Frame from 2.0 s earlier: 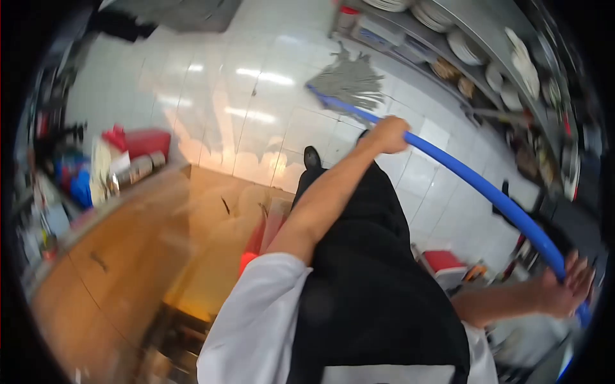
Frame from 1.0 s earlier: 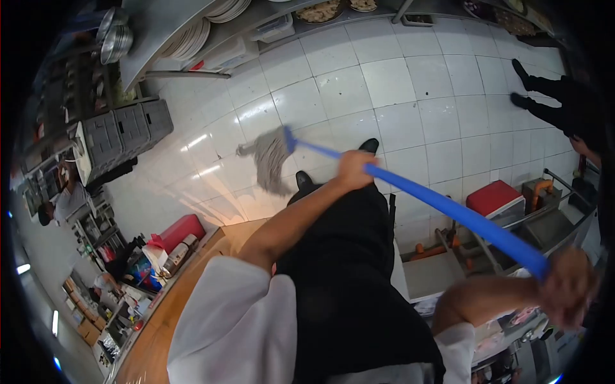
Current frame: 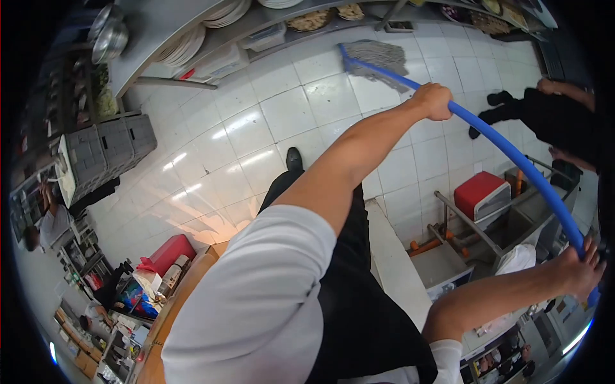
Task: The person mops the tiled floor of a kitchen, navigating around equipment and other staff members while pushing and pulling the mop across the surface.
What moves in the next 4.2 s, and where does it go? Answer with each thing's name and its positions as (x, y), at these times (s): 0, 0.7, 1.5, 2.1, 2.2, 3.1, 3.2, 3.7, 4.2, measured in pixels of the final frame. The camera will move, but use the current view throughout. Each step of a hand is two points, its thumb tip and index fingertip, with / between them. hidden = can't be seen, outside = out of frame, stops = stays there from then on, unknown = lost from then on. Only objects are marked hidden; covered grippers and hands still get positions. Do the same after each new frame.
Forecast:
string mop with blue handle: (457, 109) (163, 230) (409, 124) (564, 145) (594, 165) (211, 199) (186, 223) (152, 246) (435, 80)
left hand: (447, 113)/(444, 112) (186, 212)/(187, 218) (403, 131)/(397, 132) (547, 148)/(538, 136) (583, 169)/(574, 151) (264, 154)/(261, 161) (233, 175)/(233, 182) (179, 199)/(181, 207) (419, 100)/(414, 100)

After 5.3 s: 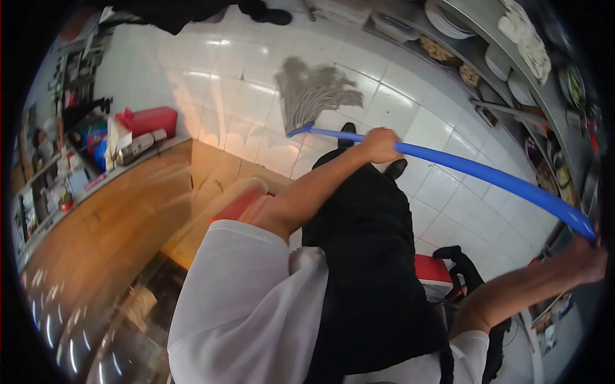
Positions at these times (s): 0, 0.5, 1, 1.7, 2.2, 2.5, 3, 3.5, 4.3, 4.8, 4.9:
string mop with blue handle: (407, 149) (356, 202) (498, 289) (440, 281) (384, 286) (464, 296) (504, 321) (492, 320) (366, 272) (477, 296) (486, 308)
left hand: (399, 154)/(392, 152) (336, 189)/(333, 187) (490, 285)/(490, 280) (435, 261)/(435, 256) (365, 253)/(363, 250) (456, 273)/(454, 271) (502, 311)/(502, 307) (485, 314)/(486, 310) (342, 234)/(336, 236) (468, 281)/(468, 278) (480, 298)/(480, 294)

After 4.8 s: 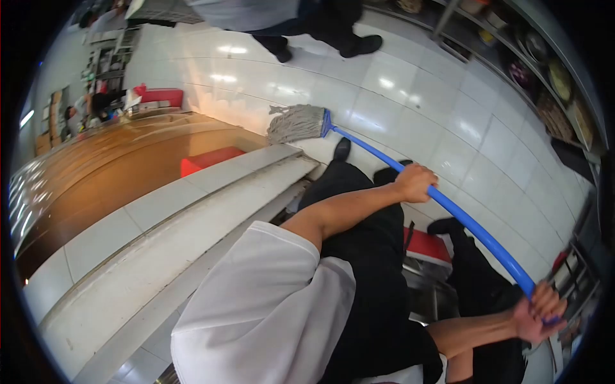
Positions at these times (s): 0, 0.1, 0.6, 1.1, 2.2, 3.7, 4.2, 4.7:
string mop with blue handle: (435, 194) (467, 227) (517, 271) (442, 179) (301, 6) outside outside (541, 97)
left hand: (431, 192)/(429, 188) (461, 224)/(460, 218) (507, 264)/(507, 260) (431, 179)/(432, 174) (354, 39)/(347, 39) (275, 5)/(276, 1) (447, 22)/(431, 22) (533, 116)/(531, 116)

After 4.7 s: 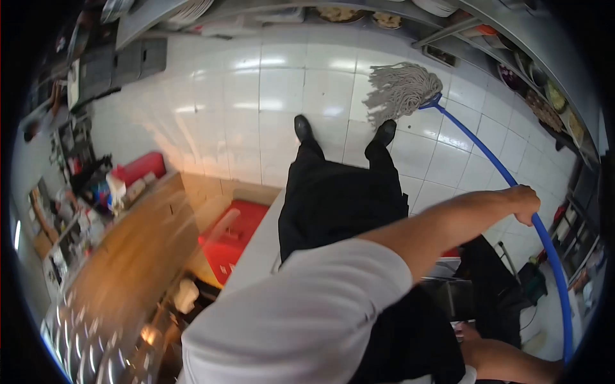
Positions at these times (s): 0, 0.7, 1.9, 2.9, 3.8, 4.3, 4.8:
string mop with blue handle: (537, 223) (237, 72) hidden (174, 154) (329, 218) (454, 312) (451, 260)
left hand: (527, 219)/(526, 212) (272, 65)/(271, 60) unknown

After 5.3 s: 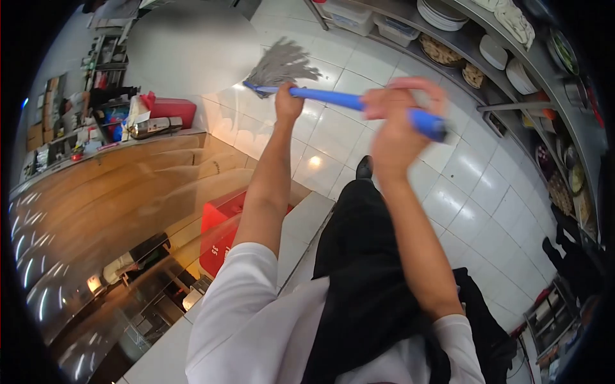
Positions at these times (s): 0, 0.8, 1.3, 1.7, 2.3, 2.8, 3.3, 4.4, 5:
string mop with blue handle: (306, 93) (510, 268) (416, 168) (488, 215) (355, 48) (514, 172) (537, 329) (277, 30) (271, 72)
left hand: (309, 90)/(301, 88) (507, 203)/(485, 214) (413, 113)/(406, 122) (478, 144)/(471, 157) (354, 48)/(346, 45) (502, 169)/(496, 163) (527, 331)/(527, 324) (293, 41)/(291, 44) (289, 70)/(283, 76)

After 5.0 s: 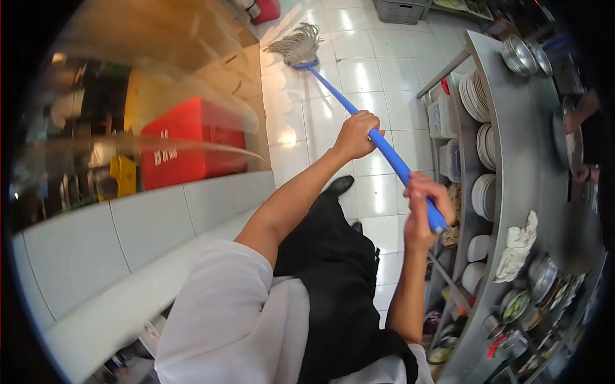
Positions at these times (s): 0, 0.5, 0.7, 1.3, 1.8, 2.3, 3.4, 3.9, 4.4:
string mop with blue handle: (380, 141) (341, 223) (338, 292) (333, 363) (340, 372) (406, 331) (336, 324) (284, 330) (325, 318)
left hand: (381, 134)/(374, 132) (365, 188)/(360, 190) unknown

